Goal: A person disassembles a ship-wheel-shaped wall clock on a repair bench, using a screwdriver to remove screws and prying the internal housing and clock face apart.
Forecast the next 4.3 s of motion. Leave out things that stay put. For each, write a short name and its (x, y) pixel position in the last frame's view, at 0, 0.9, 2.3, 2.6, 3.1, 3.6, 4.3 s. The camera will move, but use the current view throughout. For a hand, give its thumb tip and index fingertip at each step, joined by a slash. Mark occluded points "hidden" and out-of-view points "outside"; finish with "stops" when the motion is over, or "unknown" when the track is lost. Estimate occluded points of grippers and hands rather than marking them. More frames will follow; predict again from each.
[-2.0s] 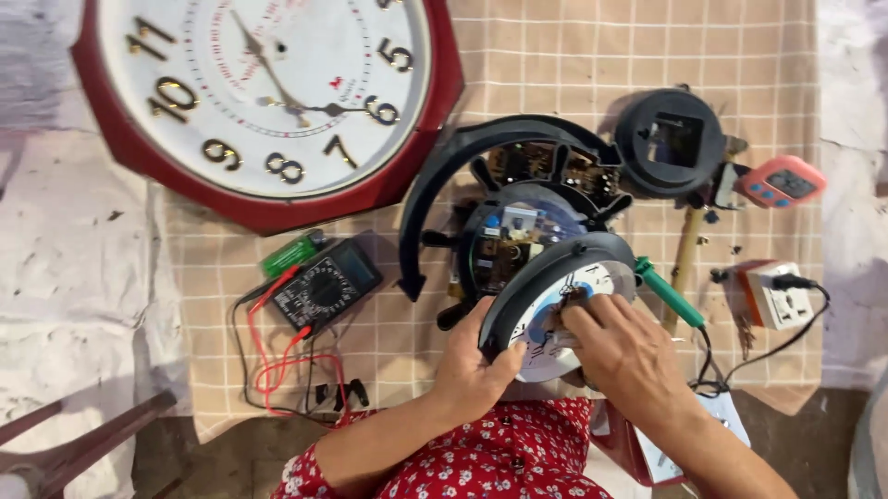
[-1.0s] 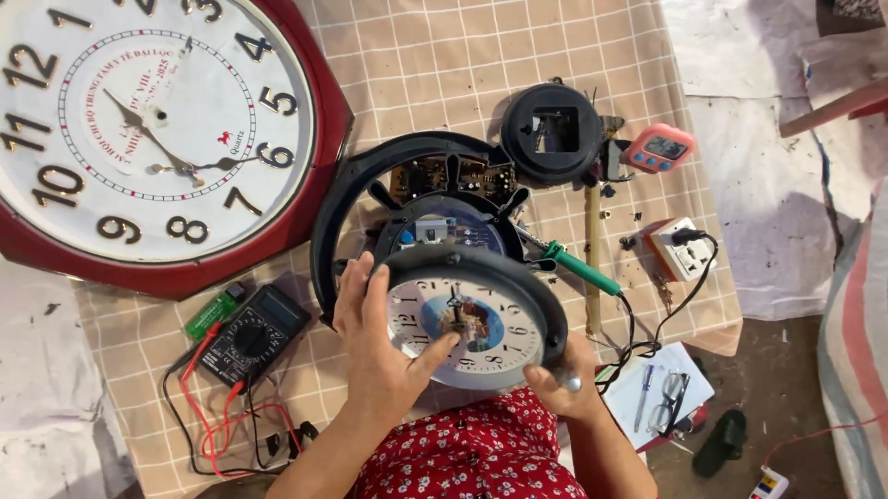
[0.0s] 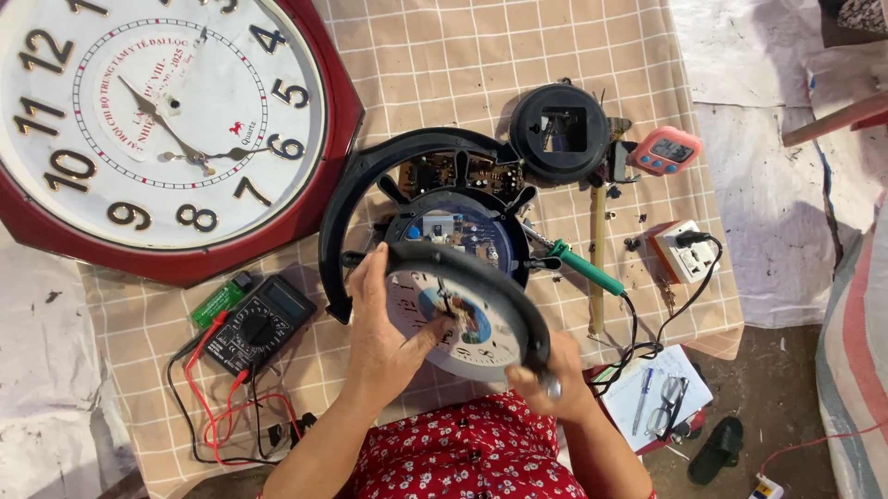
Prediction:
yellow screwdriver with clear handle: (549, 384) (576, 372) (570, 383) (539, 359) (522, 389) (561, 356) (516, 356)
left hand: (449, 323)/(383, 246) (424, 353)/(433, 306) (433, 351)/(435, 306) (437, 358)/(439, 313) (431, 353)/(441, 312) (412, 345)/(420, 306) (416, 356)/(418, 313)
right hand: (510, 368)/(520, 367) (592, 365)/(581, 347) (544, 387)/(538, 380) (531, 367)/(512, 363) (491, 384)/(480, 377) (573, 387)/(555, 330) (538, 379)/(530, 368)

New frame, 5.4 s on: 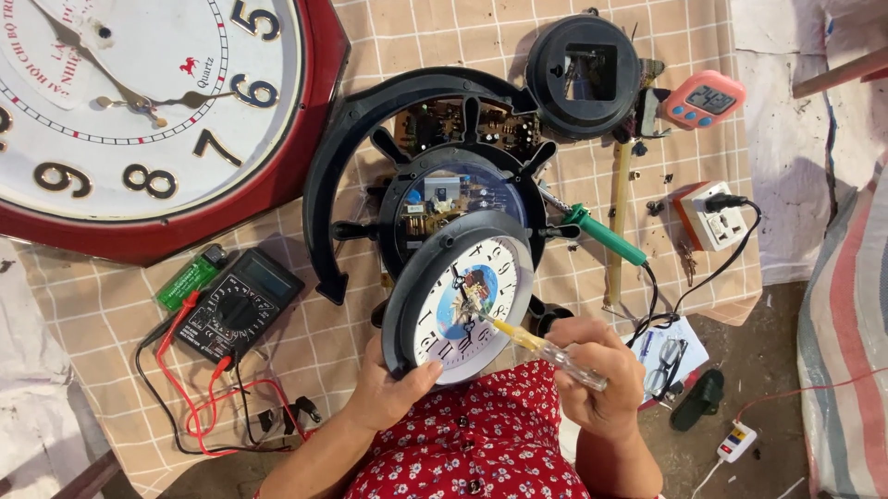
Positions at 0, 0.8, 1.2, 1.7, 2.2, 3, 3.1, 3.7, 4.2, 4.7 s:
small round clock face with dark rim: (463, 298) (460, 302) (453, 302) (441, 297) (439, 312) (452, 315) (453, 314) (463, 326) stops
yellow screwdriver with clear handle: (544, 348) (540, 350) (537, 351) (529, 335) (517, 357) (525, 368) (523, 366) (540, 380) (535, 381) (532, 374)
left hand: (439, 360)/(450, 321) (438, 365)/(441, 323) (429, 363)/(436, 315) (419, 360)/(426, 329) (425, 387)/(431, 336) (432, 384)/(436, 347) (431, 381)/(434, 347) (437, 383)/(452, 340) (432, 371)/(439, 329) (430, 372)/(438, 319)
right hand: (561, 372)/(571, 360) (543, 370)/(567, 349) (558, 374)/(564, 358) (544, 347)/(553, 339) (536, 380)/(544, 361) (548, 405)/(537, 406) (548, 400)/(532, 400) (536, 410)/(567, 372) (543, 425)/(576, 399) (569, 404)/(560, 408)

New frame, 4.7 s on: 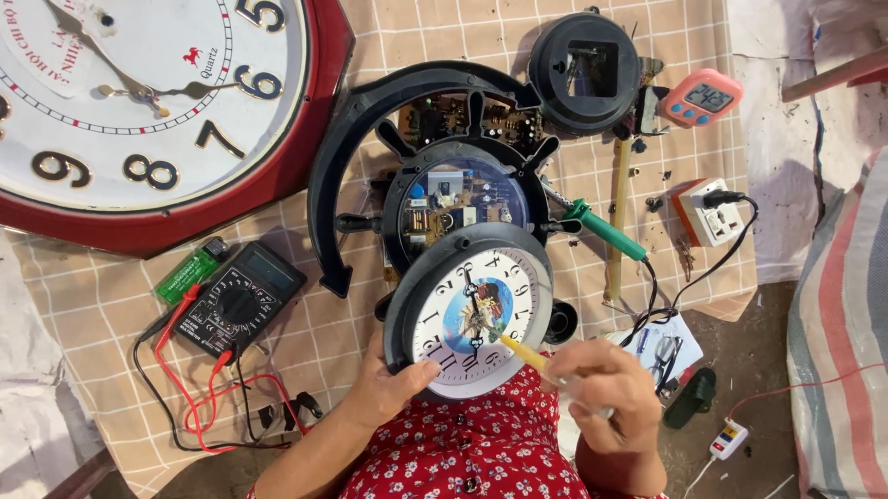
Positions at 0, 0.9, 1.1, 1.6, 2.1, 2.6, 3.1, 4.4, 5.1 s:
small round clock face with dark rim: (473, 313) (474, 323) (474, 326) (477, 327) (462, 322) (461, 319) (449, 289) (476, 296) (451, 304)
yellow screwdriver with clear handle: (540, 365) (556, 378) hidden hidden hidden hidden (733, 379) hidden (617, 358)
left hand: (438, 363)/(444, 311) (432, 364)/(442, 305) (435, 369)/(445, 313) (445, 374)/(455, 323) (430, 369)/(429, 314) (433, 364)/(433, 310) (390, 374)/(389, 323) (427, 351)/(440, 295) (397, 349)/(409, 294)
right hand: (577, 393)/(569, 397) (530, 356)/(530, 355) (510, 348)/(503, 333) (508, 346)/(490, 324) (511, 347)/(492, 326) (507, 349)/(489, 320) (701, 353)/(711, 330) (677, 330)/(681, 361) (654, 358)/(655, 350)

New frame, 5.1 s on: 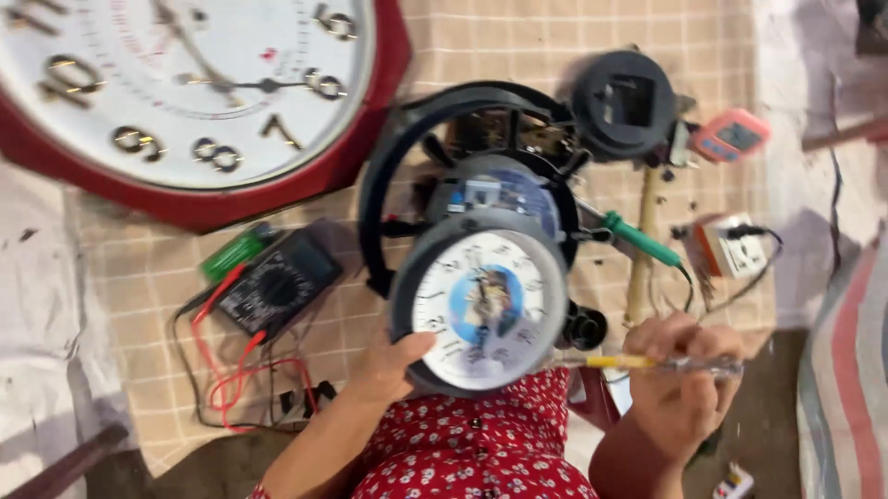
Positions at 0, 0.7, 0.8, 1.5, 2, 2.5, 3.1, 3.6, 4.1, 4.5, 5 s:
small round clock face with dark rim: (481, 305) (465, 284) (470, 276) stops
yellow screwdriver with clear handle: (652, 363) (569, 320) (583, 317) (616, 314) (590, 342) hidden hidden hidden hidden hidden hidden
small piece of black tape: (326, 392) (326, 392) (326, 392) (326, 392) (326, 392) (328, 394) (332, 394) (332, 394) (331, 402) outside (474, 282)
left hand: (434, 337)/(445, 289) (406, 309)/(365, 260) (360, 327)/(331, 289) (294, 387)/(305, 383) (308, 385)/(306, 390) (312, 391)/(309, 396) (316, 387)/(313, 393) (312, 382)/(312, 392) (312, 411)/(316, 412) outside (470, 289)/(464, 297)
right hand: (691, 365)/(692, 358) (554, 326)/(546, 306) (567, 323)/(562, 305) (579, 309)/(579, 298) (555, 343)/(549, 327) (380, 416)/(363, 380) (383, 410)/(356, 369) (383, 408)/(356, 366) (382, 404)/(353, 367) (382, 412)/(357, 372) (590, 255)/(592, 233)

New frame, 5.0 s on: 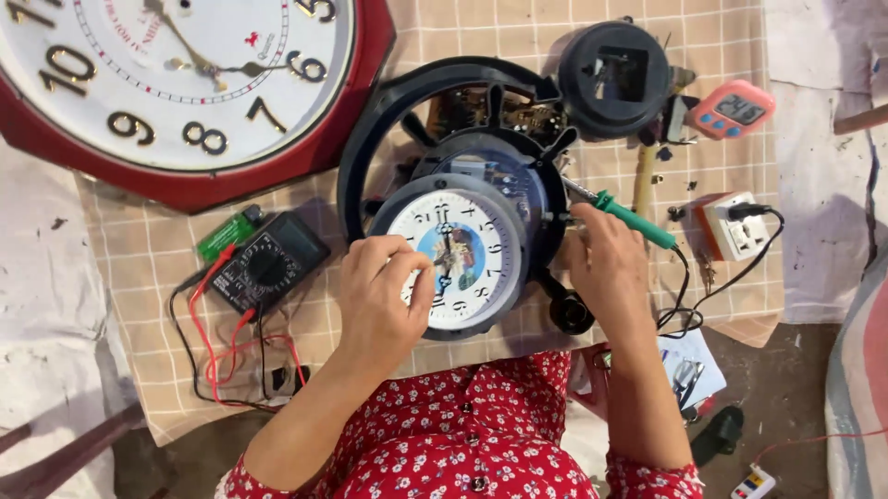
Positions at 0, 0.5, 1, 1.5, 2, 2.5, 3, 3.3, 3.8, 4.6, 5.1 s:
small piece of black tape: (440, 261) (474, 243) (456, 246) (442, 254) (447, 244) (453, 236) (452, 242) (455, 242) (449, 242) (456, 238) (461, 235)
left hand: (427, 265)/(421, 272) (457, 249)/(459, 256) (436, 250)/(438, 258) (420, 246)/(420, 247) (423, 247)/(432, 250) (421, 261)/(439, 246) (418, 269)/(435, 248) (418, 267)/(435, 249) (420, 280)/(440, 250) (421, 284)/(439, 246) (429, 286)/(450, 245)
right hand: (565, 235)/(566, 212) (486, 260)/(482, 244) (479, 248)/(470, 245) (464, 250)/(460, 252) (455, 242)/(467, 244) (475, 248)/(480, 249) (509, 280)/(466, 241) (512, 280)/(472, 246) (504, 285)/(459, 245) (511, 290)/(463, 243) (511, 292)/(464, 242)

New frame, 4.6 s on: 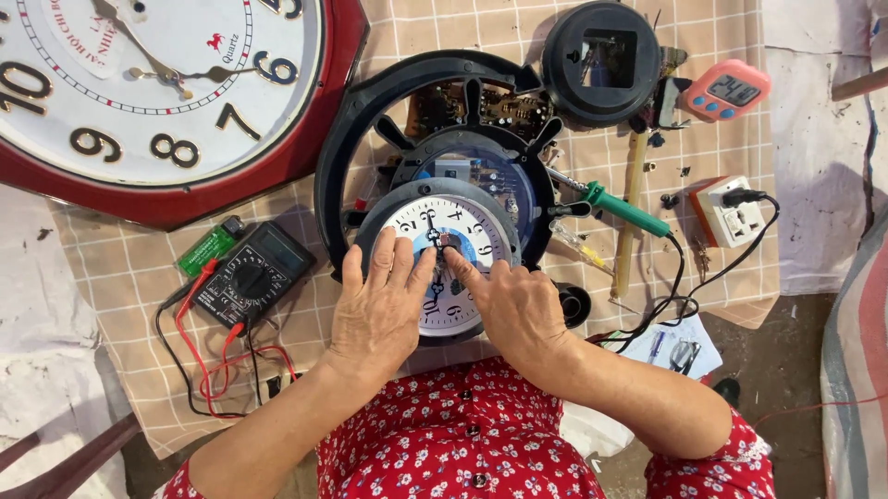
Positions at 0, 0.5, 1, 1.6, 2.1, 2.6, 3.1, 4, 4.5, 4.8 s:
small round clock face with dark rim: (438, 262) (438, 262) (438, 262) (438, 262) (438, 262) (438, 262) (438, 262) (415, 278) (450, 265) (451, 266)
yellow screwdriver with clear handle: (583, 251) (583, 251) (583, 251) (583, 251) (583, 251) (583, 251) (583, 251) (652, 299) (534, 325) (520, 322)
small piece of black tape: (444, 243) (450, 239) (449, 243) (451, 241) (448, 242) (447, 252) (447, 252) (418, 265) (452, 258) (449, 256)
left hand: (412, 289)/(428, 250) (420, 290)/(439, 248) (413, 293)/(428, 263) (413, 286)/(437, 254) (412, 281)/(430, 250) (406, 286)/(421, 257) (397, 293)/(423, 268) (374, 319)/(349, 281) (401, 314)/(386, 275) (400, 315)/(387, 277)
right hand: (504, 290)/(453, 245) (505, 291)/(455, 244) (505, 291)/(455, 244) (505, 283)/(459, 246) (504, 286)/(457, 240) (513, 283)/(463, 236) (530, 283)/(483, 248) (627, 294)/(630, 283) (551, 334)/(557, 335) (535, 332)/(537, 334)

